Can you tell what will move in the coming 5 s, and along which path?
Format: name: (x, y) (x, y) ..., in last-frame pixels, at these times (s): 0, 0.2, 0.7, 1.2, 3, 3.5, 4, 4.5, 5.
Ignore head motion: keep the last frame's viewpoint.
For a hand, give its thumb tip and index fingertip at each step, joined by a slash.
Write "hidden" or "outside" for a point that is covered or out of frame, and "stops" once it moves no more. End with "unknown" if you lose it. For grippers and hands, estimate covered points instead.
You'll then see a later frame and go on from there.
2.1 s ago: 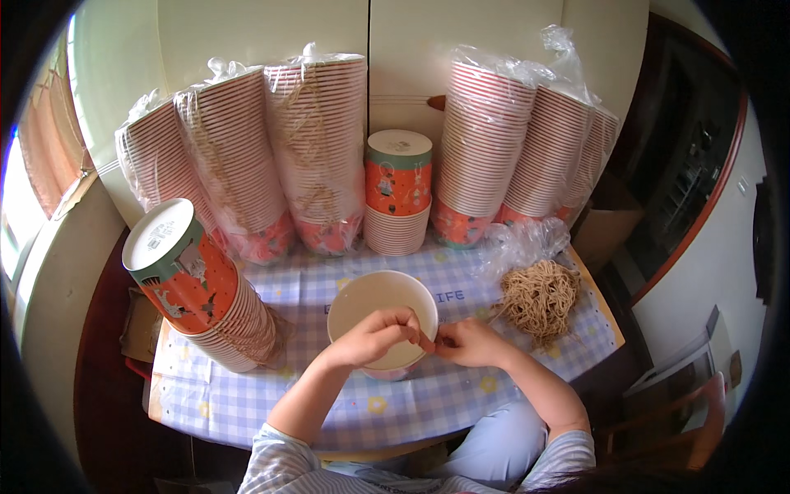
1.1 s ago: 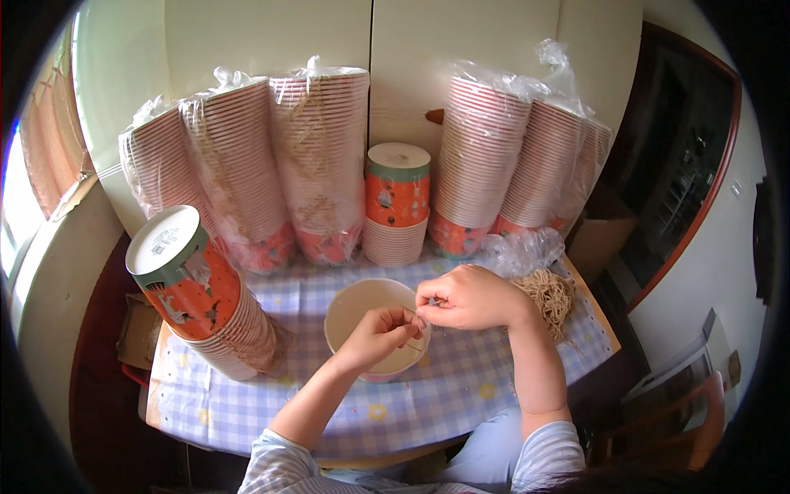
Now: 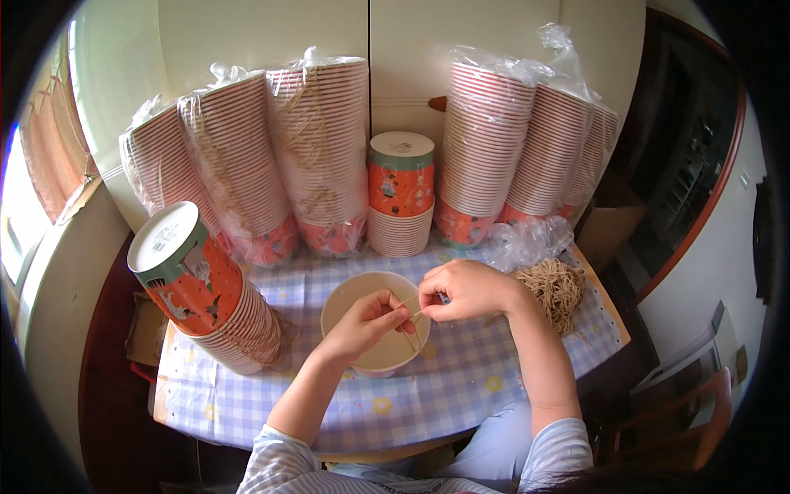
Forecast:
piece of tan twine: (413, 315) (409, 318) (409, 326) (412, 328) (413, 322) (415, 324) (414, 326) (415, 325) (410, 333)
left hand: (406, 310)/(405, 316) (402, 312)/(398, 316) (405, 323)/(395, 318) (409, 322)/(400, 311) (408, 326)/(409, 309) (407, 329)/(412, 301) (406, 330)/(414, 300) (405, 329)/(415, 300) (402, 333)/(421, 307)
right hand: (431, 311)/(431, 306) (428, 324)/(429, 318) (416, 329)/(421, 322) (417, 329)/(420, 325) (417, 323)/(415, 320) (421, 320)/(420, 316) (422, 330)/(420, 315) (422, 330)/(418, 317) (418, 342)/(415, 331)

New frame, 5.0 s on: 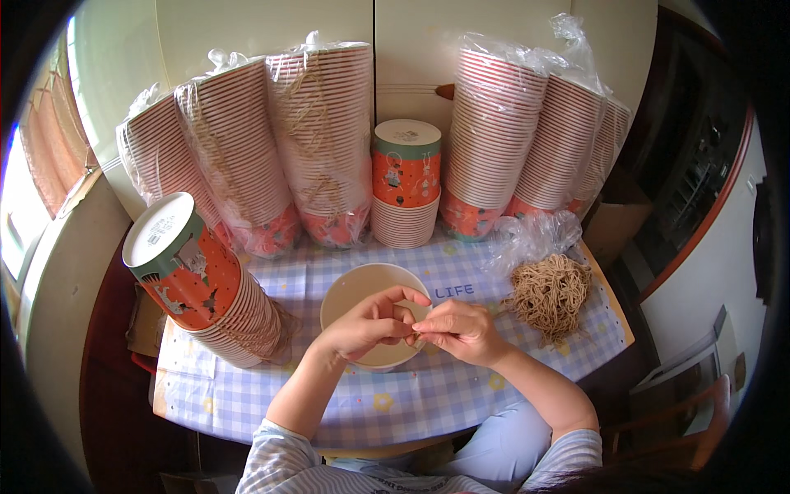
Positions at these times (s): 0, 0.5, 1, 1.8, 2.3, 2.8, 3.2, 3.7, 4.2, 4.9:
left hand: (406, 329)/(426, 302) (408, 331)/(429, 306) (410, 328)/(420, 322) (405, 318)/(408, 321) (403, 314)/(405, 315) (402, 316)/(404, 312) (409, 325)/(410, 324) (409, 319)/(411, 317) (412, 317)/(413, 312) (407, 315)/(405, 311)
right hand: (422, 339)/(420, 327) (424, 340)/(421, 335) (428, 322)/(430, 317) (421, 327)/(418, 323) stops

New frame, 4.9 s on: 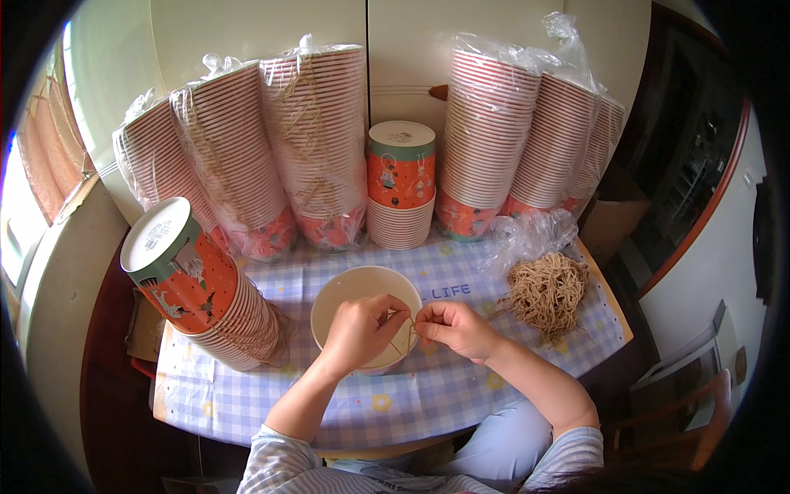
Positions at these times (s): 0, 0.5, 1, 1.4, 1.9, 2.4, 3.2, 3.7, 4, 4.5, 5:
orange paper bucket with white inside: (367, 319) (367, 319) (367, 313) (385, 269) (402, 264) (402, 264) (402, 264) (400, 270) (401, 277) (384, 285) (390, 283)
piece of tan twine: (411, 325) (415, 325) (422, 310) (419, 323) (392, 328) (396, 341) (400, 341) (411, 351) (418, 359) (428, 377) (430, 374)
left hand: (403, 315)/(401, 312) (403, 317)/(401, 314) (386, 364)/(378, 344) (373, 307)/(376, 302) (379, 323)/(379, 314) (397, 364)/(402, 365) (406, 375)/(408, 378) (428, 407)/(428, 404) (435, 425)/(436, 422) (440, 447)/(440, 443) (440, 439)/(441, 433)
right hand: (417, 329)/(411, 327) (420, 332)/(416, 332) (429, 313)/(427, 313) (436, 343)/(436, 343) (400, 387)/(395, 385) (405, 379)/(406, 377) (402, 358)/(399, 361) (407, 341)/(404, 344) (410, 334)/(406, 336) (414, 328)/(412, 330) (416, 317)/(414, 317)

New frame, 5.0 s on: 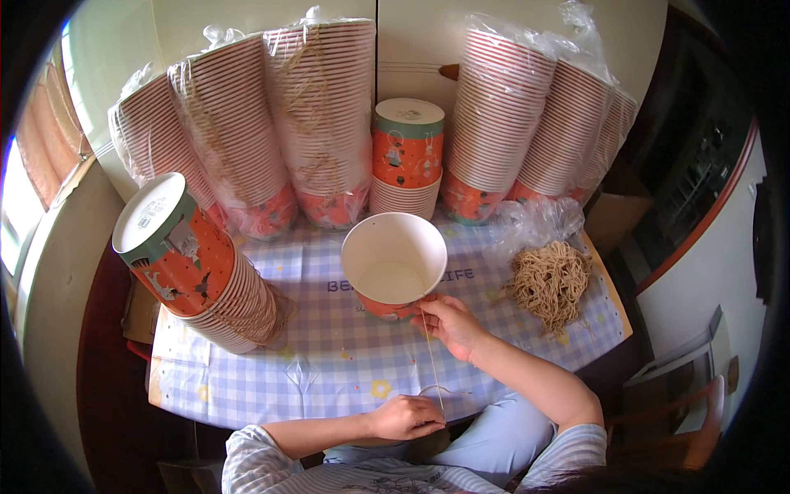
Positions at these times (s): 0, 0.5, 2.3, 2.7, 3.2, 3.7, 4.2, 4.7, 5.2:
orange paper bucket with white inside: (394, 264) (394, 264) (448, 291) (450, 294) (450, 294) (454, 291) (439, 297) stops
piece of tan twine: (432, 361) (434, 359) (374, 313) (381, 295) (422, 280) (393, 289) (399, 285) (403, 291) (403, 290)
left hand: (439, 427)/(440, 422) (438, 427)/(438, 422) (294, 294)/(289, 292) (335, 275)/(334, 269) (352, 261)/(353, 256) (382, 289)/(384, 282) (389, 289)/(388, 282) (393, 294)/(395, 286) (394, 293)/(396, 285)
right hand: (420, 301)/(417, 301) (420, 302)/(416, 305) (497, 274)/(490, 284) (481, 292)/(480, 267) (468, 287)/(470, 280) (407, 303)/(426, 304) (429, 307)/(431, 302) (430, 312)/(431, 308) (429, 314)/(431, 310)

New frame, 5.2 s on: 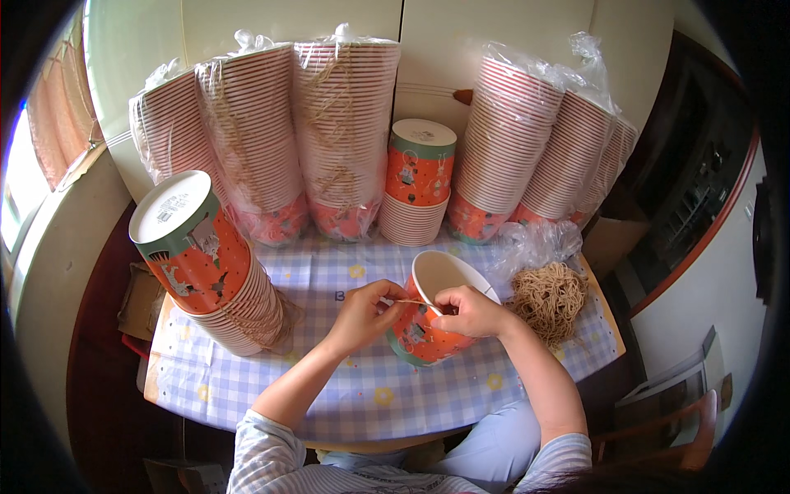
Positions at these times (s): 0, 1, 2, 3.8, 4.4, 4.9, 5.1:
piece of tan twine: (411, 301) (406, 307) (407, 306) (399, 329) (407, 324) (418, 312) (421, 317)
left hand: (402, 303)/(404, 296) (400, 310)/(396, 303) (404, 312)/(405, 300) (388, 335)/(394, 324) (393, 330)/(400, 314) (395, 342)/(392, 333) (396, 348)/(397, 338)
right hand: (435, 324)/(436, 321) (426, 331)/(430, 326) (426, 330)/(430, 325) (407, 334)/(405, 334) (413, 318)/(412, 322) (433, 298)/(435, 302) (433, 304)/(434, 308)

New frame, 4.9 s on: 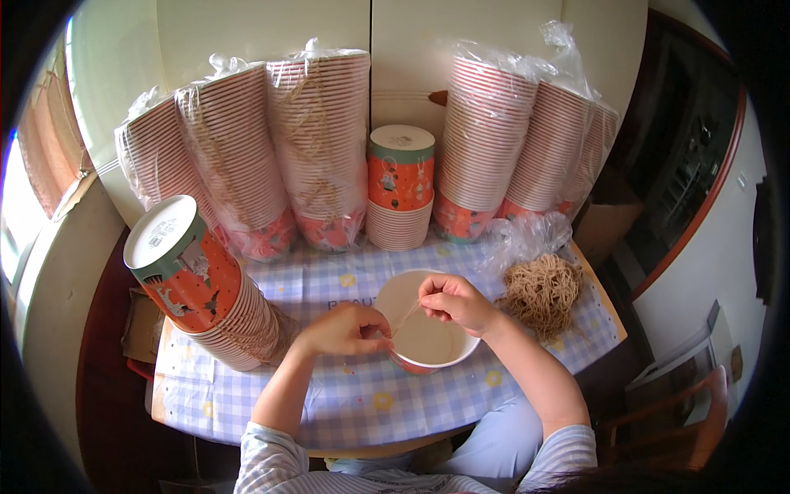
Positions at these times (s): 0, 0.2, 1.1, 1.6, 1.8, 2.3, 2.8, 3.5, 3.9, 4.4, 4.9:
piece of tan twine: (407, 316) (411, 320) (398, 323) (393, 321) (388, 319) (393, 320) (396, 328) (398, 309) (387, 324) (387, 332) (390, 334)
left hand: (388, 347)/(385, 338) (390, 353)/(390, 343) (397, 315)/(395, 312) (391, 311)/(390, 308) (387, 306)/(383, 304) (387, 309)/(385, 309) (393, 330)/(395, 328) (392, 333)/(393, 328) (386, 328)/(385, 325) (377, 321)/(373, 311) (385, 335)/(386, 327)
right hand: (421, 301)/(423, 305) (420, 307)/(422, 311) (418, 303)/(420, 301) (390, 336)/(388, 333) (388, 342)/(386, 341) (390, 351)/(385, 350) (401, 329)/(396, 322) (396, 320)/(388, 305) (396, 337)/(391, 323) (396, 336)/(398, 330) (396, 335)/(398, 329)

